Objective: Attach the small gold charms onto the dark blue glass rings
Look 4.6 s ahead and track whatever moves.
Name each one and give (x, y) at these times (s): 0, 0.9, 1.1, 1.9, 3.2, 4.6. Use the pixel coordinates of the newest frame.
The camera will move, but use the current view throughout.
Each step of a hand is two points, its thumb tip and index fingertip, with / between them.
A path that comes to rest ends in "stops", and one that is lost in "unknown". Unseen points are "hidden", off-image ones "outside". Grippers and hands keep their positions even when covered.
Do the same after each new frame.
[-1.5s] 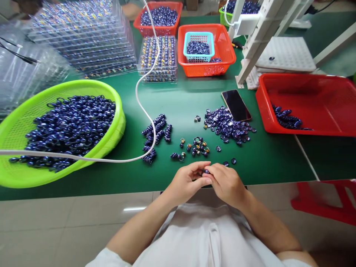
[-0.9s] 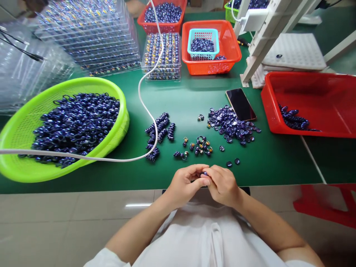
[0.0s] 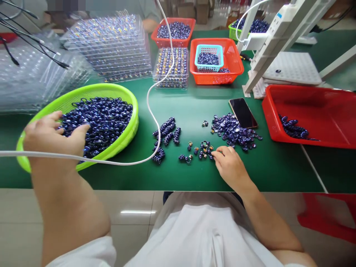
dark blue ring with gold charm: hidden (214, 178) (212, 176) hidden hidden (207, 169)
left hand: (146, 139)/(150, 141) (212, 174)/(212, 171) (212, 175)/(211, 171) (206, 178)/(203, 173) (208, 168)/(207, 162) (208, 171)/(211, 165)
right hand: (217, 156)/(211, 156) (216, 173)/(212, 174) (213, 182)/(210, 168) (212, 176)/(211, 177) (211, 181)/(210, 181) (210, 168)/(214, 172)

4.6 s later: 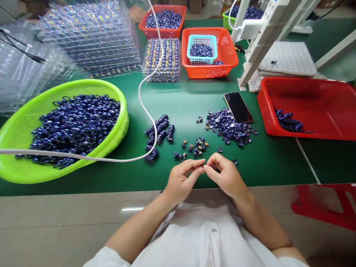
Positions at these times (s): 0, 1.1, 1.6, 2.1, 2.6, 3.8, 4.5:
dark blue ring with gold charm: (202, 167) (205, 170) (206, 169) (205, 172) (210, 173) stops
left hand: (203, 169)/(206, 163) (206, 169)/(209, 165) (208, 173)/(209, 167) (207, 169)/(206, 169) (207, 170)/(208, 167) (209, 173)/(211, 168) (211, 173)/(213, 172)
right hand: (205, 166)/(209, 170) (210, 170)/(209, 172) (209, 168)/(211, 171) (215, 179)/(204, 182) (216, 174)/(213, 172) (215, 171)/(213, 172) (215, 171)/(213, 175)

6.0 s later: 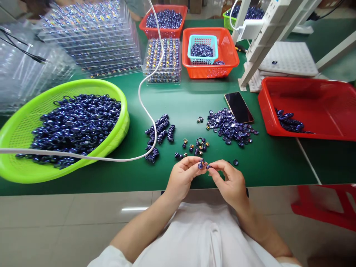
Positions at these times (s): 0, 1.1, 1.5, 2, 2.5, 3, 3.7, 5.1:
dark blue ring with gold charm: (203, 165) (209, 169) (208, 172) (207, 169) (208, 174) (208, 173) (183, 171) hidden
left hand: (203, 164)/(202, 160) (205, 173)/(208, 165) (205, 171)/(210, 168) (208, 173)/(209, 164) (207, 169)/(208, 172) (214, 179)/(212, 169) (185, 175)/(184, 163) (206, 169)/(207, 157)
right hand: (211, 169)/(209, 168) (210, 167)/(207, 163) (208, 169)/(204, 164) (212, 169)/(206, 163) (211, 173)/(206, 166) (211, 176)/(205, 173) (198, 180)/(191, 168) (214, 163)/(213, 163)

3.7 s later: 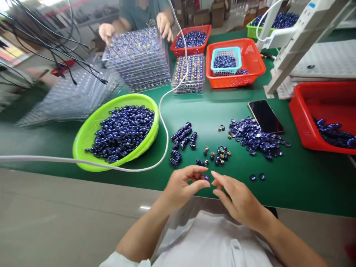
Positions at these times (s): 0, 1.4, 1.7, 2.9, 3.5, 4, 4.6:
dark blue ring with gold charm: hidden (233, 173) (231, 177) (229, 183) (210, 170) (198, 162) (200, 162)
left hand: (207, 182)/(206, 170) (229, 179)/(230, 167) (230, 179)/(231, 172) (230, 188)/(230, 187) (200, 165)/(199, 157) (194, 164)/(198, 161) (196, 165)/(200, 162)
right hand: (220, 189)/(213, 176) (238, 174)/(236, 173) (235, 180)/(235, 179) (234, 183)/(230, 183) (237, 184)/(238, 190) (234, 183)/(235, 189) (234, 183)/(235, 188)

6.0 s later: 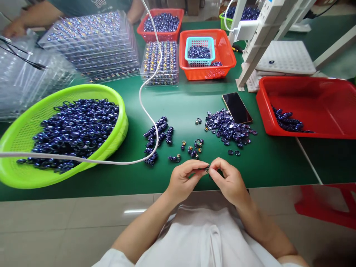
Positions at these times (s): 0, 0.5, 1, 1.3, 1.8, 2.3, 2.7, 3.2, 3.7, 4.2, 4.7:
right hand: (211, 169)/(211, 174) (209, 169)/(211, 174) (207, 167)/(211, 171) (207, 168)/(208, 172) (210, 168)/(210, 170) (210, 170)/(209, 171) (211, 170)/(209, 173) (207, 172)/(208, 176) (206, 170)/(209, 174) (211, 165)/(209, 170) (209, 176)/(205, 174)

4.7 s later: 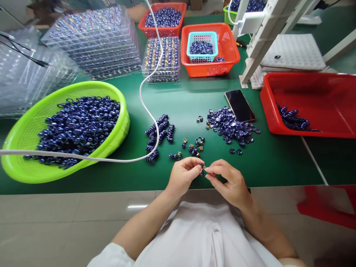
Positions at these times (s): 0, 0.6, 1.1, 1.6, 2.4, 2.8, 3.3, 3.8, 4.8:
dark blue ring with gold charm: (202, 170) (208, 166) (211, 172) (203, 171) (203, 169) (206, 171) (206, 174) (206, 175) (209, 173)
left hand: (205, 167)/(204, 164) (209, 170)/(209, 163) (212, 176)/(213, 170) (206, 165)/(205, 164) (204, 164)/(204, 161) (205, 168)/(206, 164) (207, 171)/(207, 166) (205, 174)/(209, 169) (207, 174)/(210, 171)
right hand: (210, 175)/(206, 172) (211, 166)/(212, 169) (211, 171)/(215, 172) (213, 175)/(210, 173) (209, 177)/(203, 175) (212, 174)/(208, 171) (213, 175)/(209, 173) (213, 175)/(208, 174) (211, 170)/(209, 173)

